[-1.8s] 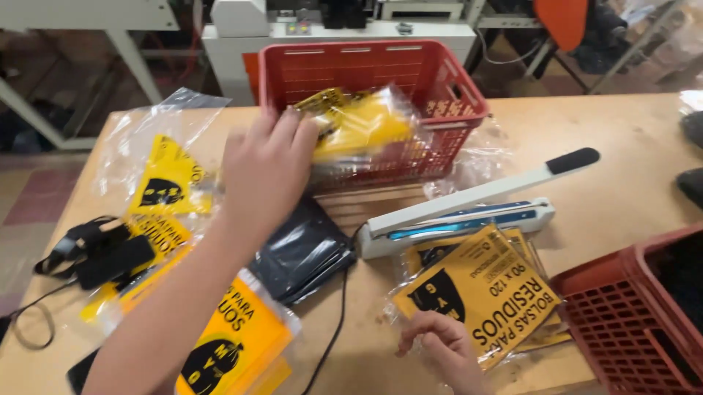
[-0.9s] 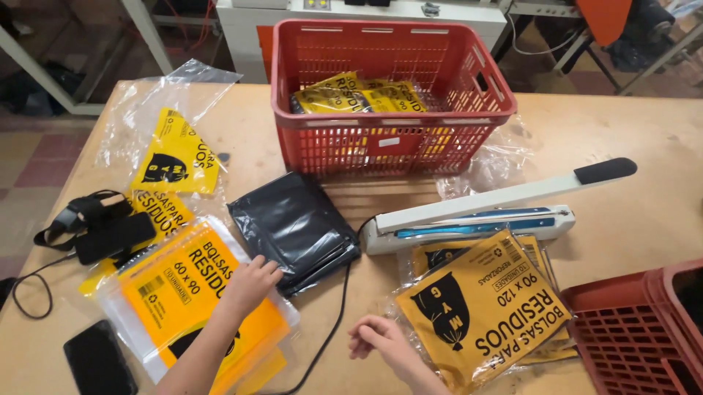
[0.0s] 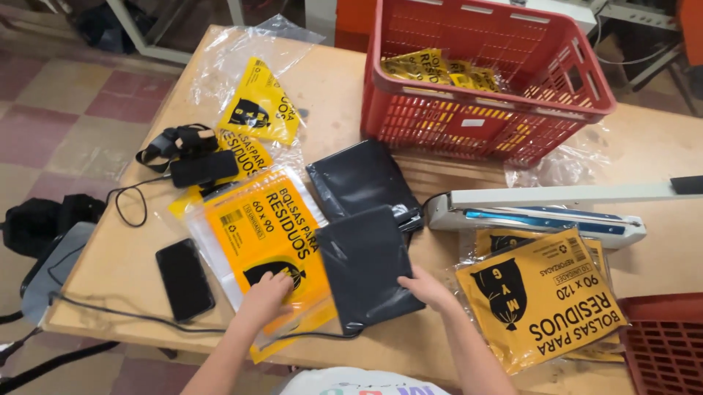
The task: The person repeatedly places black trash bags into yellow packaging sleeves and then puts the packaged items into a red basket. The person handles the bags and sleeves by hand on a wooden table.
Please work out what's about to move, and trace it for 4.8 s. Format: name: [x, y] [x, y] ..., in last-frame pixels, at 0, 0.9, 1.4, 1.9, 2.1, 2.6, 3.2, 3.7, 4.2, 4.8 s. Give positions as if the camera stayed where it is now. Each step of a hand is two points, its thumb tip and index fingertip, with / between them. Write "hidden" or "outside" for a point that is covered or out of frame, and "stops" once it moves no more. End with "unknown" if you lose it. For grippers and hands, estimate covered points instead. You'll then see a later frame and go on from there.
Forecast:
folded black trash bags: [366, 269] [299, 263] [375, 208] [339, 302] [316, 313] [307, 308] [318, 319] [301, 319] [271, 279] [273, 269]
yellow 60x90 packaging sleeve: [264, 244] [262, 221] [255, 228] [252, 223] [253, 224] [245, 232] [298, 267] [296, 282] [270, 260] [270, 257]
left hand: [290, 309]/[285, 298] [255, 261]/[260, 263] [275, 274]/[273, 283] [287, 257]/[286, 262] [295, 265]/[287, 257] [264, 296]/[239, 285] [275, 342]/[273, 339] [229, 336]/[227, 323] [177, 284]/[193, 283] [267, 276]/[260, 270]
right hand: [400, 278]/[393, 271] [329, 257]/[323, 242] [406, 229]/[405, 214] [371, 304]/[356, 290] [345, 304]/[332, 291] [316, 235]/[327, 232] [353, 274]/[359, 279] [361, 269]/[359, 274] [324, 220]/[324, 212] [337, 281]/[344, 278]

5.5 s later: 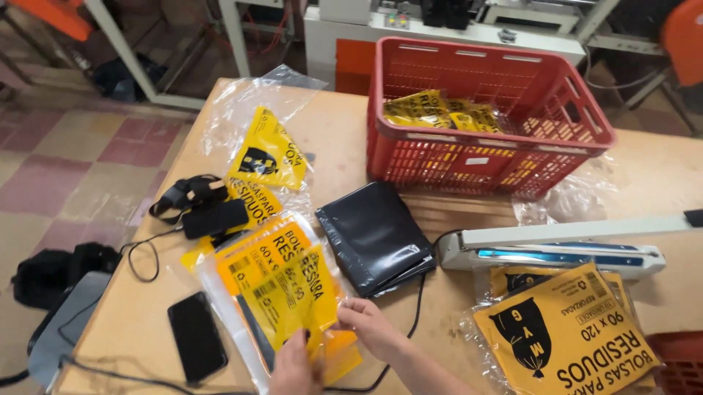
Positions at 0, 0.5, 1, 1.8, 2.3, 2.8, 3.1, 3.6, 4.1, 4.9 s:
folded black trash bags: [283, 313] [401, 186] [477, 119] hidden hidden hidden hidden hidden hidden hidden
yellow 60x90 packaging sleeve: [292, 298] [382, 160] [444, 110] stops
folded black trash bags: [375, 237] [375, 237] [375, 237] [396, 297] [400, 336] [426, 353] [393, 344] [389, 310] [350, 354] [323, 360]
yellow 60x90 packaging sleeve: [264, 252] [264, 252] [264, 252] [264, 252] [264, 252] [284, 301] [275, 281] [266, 262] [272, 270] [258, 281]
left hand: [319, 352]/[299, 329] [356, 166]/[368, 149] [420, 225]/[413, 214] [382, 353]/[389, 353] [313, 359]/[306, 344] [305, 320]/[304, 327] [262, 267]/[260, 272] [291, 297]/[292, 302] [307, 303]/[306, 310] [282, 352]/[274, 347]
right hand: [332, 313]/[326, 315] [468, 329]/[458, 342] [477, 348]/[475, 359] [464, 285]/[421, 295] [429, 343]/[430, 322] [462, 360]/[456, 335] [429, 342]/[419, 323] [425, 323]/[420, 300] [387, 355]/[382, 332] [330, 284]/[329, 292]

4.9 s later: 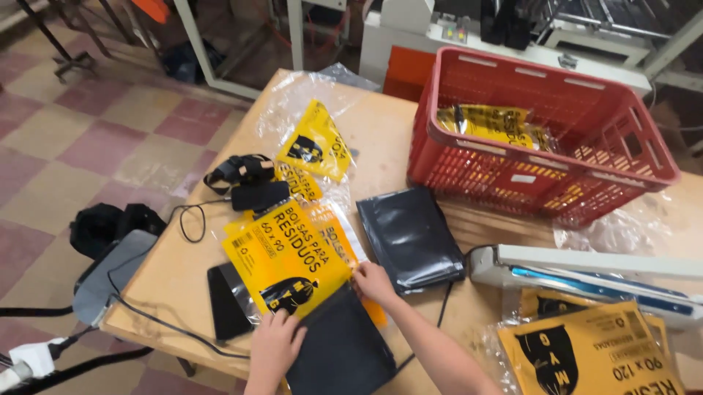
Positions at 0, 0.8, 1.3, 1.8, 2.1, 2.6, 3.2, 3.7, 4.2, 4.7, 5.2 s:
folded black trash bags: [338, 346] [340, 361] [324, 341] [403, 280] [568, 82] [530, 134] hidden hidden hidden hidden hidden
yellow 60x90 packaging sleeve: [288, 260] [312, 284] [331, 328] [396, 246] [555, 72] [513, 130] stops
folded black trash bags: [409, 238] [409, 238] [409, 238] [409, 238] [409, 238] [409, 238] [409, 238] [419, 236] [404, 329] [427, 348] [449, 350]
left hand: [303, 328]/[296, 322] [283, 346]/[279, 345] [307, 371]/[314, 345] [392, 248]/[406, 225] [589, 63]/[598, 67] [394, 296]/[399, 275] [376, 287]/[398, 271] [416, 256]/[423, 253] [350, 299]/[351, 295] [338, 328]/[333, 325] [345, 332]/[341, 335]
right hand: [357, 273]/[355, 281] [385, 317]/[384, 323] [378, 367]/[377, 377] [522, 378]/[513, 379] [531, 371]/[524, 377] [475, 349]/[475, 357] [427, 307]/[421, 309] [423, 305]/[422, 299] [442, 334]/[435, 326] [466, 360]/[458, 341] [490, 370]/[479, 354]

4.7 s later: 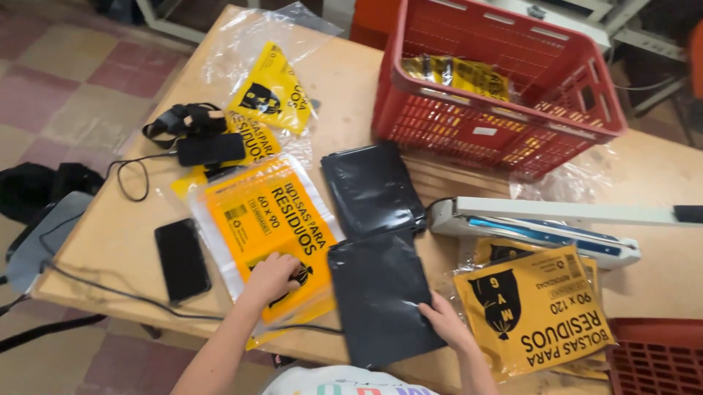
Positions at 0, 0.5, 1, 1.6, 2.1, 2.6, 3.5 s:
folded black trash bags: [383, 296] [403, 297] [399, 302] [348, 284] [380, 231] [339, 296] [343, 292]
yellow 60x90 packaging sleeve: [269, 236] [276, 236] [275, 233] [270, 204] [234, 216] [236, 215] [238, 209]
left hand: [296, 283]/[291, 280] [304, 285]/[300, 289] [300, 283]/[295, 293] [281, 243]/[282, 248] [285, 256]/[283, 257] [287, 247]/[283, 253] [288, 251]/[280, 247]
right hand: [420, 305]/[413, 289] [441, 312]/[432, 299] [424, 310]/[422, 314] [379, 284]/[373, 280] [410, 248]/[406, 247] [368, 295]/[361, 295] [374, 296]/[365, 295]

